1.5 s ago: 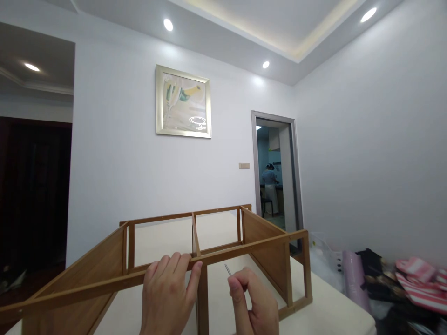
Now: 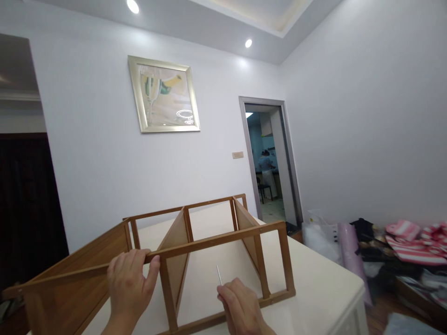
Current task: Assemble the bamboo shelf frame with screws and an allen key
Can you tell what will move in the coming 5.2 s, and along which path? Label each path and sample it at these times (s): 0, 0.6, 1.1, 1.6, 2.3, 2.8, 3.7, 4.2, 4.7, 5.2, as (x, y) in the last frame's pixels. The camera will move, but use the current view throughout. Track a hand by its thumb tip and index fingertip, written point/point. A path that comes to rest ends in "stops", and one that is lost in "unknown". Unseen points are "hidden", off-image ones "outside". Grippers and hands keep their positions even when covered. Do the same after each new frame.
bamboo shelf frame: (177, 261) (170, 266) (176, 261) (190, 256) (172, 257) (164, 261) (174, 261) stops
silver allen key: (219, 277) (224, 273) (227, 271) (235, 270) (248, 268) (239, 270) (266, 258) (264, 234) (262, 234) (261, 235)
left hand: (156, 257)/(151, 257) (161, 269)/(151, 249) (170, 271)/(155, 252) unknown
right hand: (225, 295)/(217, 290) (226, 286)/(220, 284) (230, 287)/(224, 287) (240, 286)/(232, 285) (250, 275)/(245, 274) (242, 276)/(239, 275) (272, 263)/(267, 262) (272, 239)/(266, 241) (269, 244)/(257, 241) (268, 244)/(259, 245)

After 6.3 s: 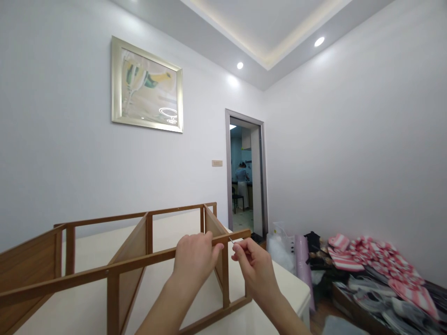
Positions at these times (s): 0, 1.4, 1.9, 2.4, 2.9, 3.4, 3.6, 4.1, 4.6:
left hand: (217, 241)/(212, 242) (214, 245)/(227, 228) stops
right hand: (236, 243)/(235, 254) (240, 245)/(234, 245) (246, 248)/(236, 246) (241, 252)/(241, 253) (238, 249)/(242, 264) (239, 248)/(234, 245) (241, 253)/(232, 248) (247, 255)/(233, 249) (245, 256)/(232, 249)

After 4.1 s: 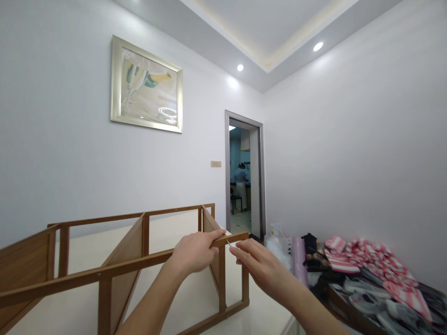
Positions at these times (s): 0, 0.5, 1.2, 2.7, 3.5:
bamboo shelf frame: (127, 271) (127, 271) (127, 271) (125, 277) (138, 272)
left hand: (214, 247)/(224, 231) (214, 247)/(224, 231) (213, 248)/(224, 232) outside outside
right hand: (244, 258)/(229, 252) (241, 259)/(228, 252) (232, 254)/(229, 250) (203, 294)/(203, 295) (202, 311)/(190, 306)

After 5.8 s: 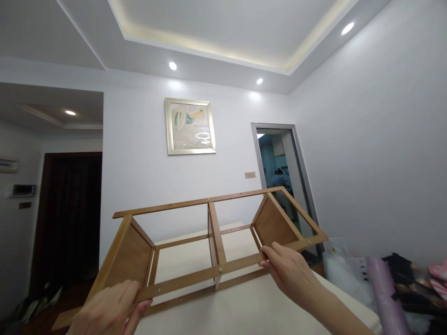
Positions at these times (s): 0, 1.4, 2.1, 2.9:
left hand: (146, 300)/(134, 299) (168, 220)/(165, 217) (165, 221)/(163, 212) (146, 307)/(142, 316)
right hand: (264, 257)/(264, 257) (237, 208)/(239, 209) (236, 208)/(235, 203) (267, 260)/(270, 260)

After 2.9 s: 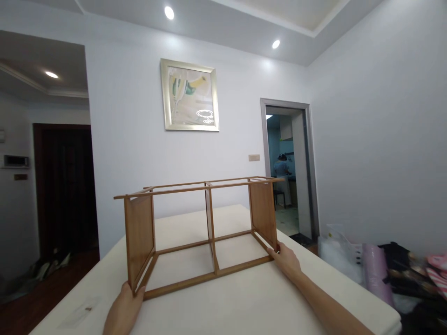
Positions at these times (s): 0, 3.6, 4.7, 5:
bamboo shelf frame: (211, 227) (215, 237) (218, 255) (218, 251)
left hand: (141, 283)/(137, 291) (141, 300)/(133, 302) (164, 252)/(149, 265) (120, 271)/(115, 264)
right hand: (271, 245)/(274, 245) (320, 254)/(322, 262) (294, 218)/(301, 227) (294, 217)/(297, 219)

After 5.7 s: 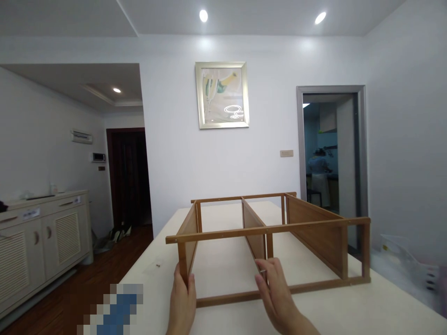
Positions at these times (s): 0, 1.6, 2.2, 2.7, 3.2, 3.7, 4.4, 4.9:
bamboo shelf frame: (255, 238) (269, 249) (271, 250) (271, 250) (271, 249) (270, 253) stops
silver allen key: (261, 272) (235, 281) (218, 300) (182, 271) (184, 268) (179, 269) (181, 269) (177, 271)
left hand: (189, 270)/(181, 259) (203, 289)/(197, 285) unknown
right hand: (262, 272)/(255, 259) (238, 282)/(233, 280) (222, 316)/(211, 307) (234, 293)/(224, 285) (251, 240)/(251, 237) (230, 248)/(229, 239) (207, 252)/(208, 248) (206, 252)/(208, 248)

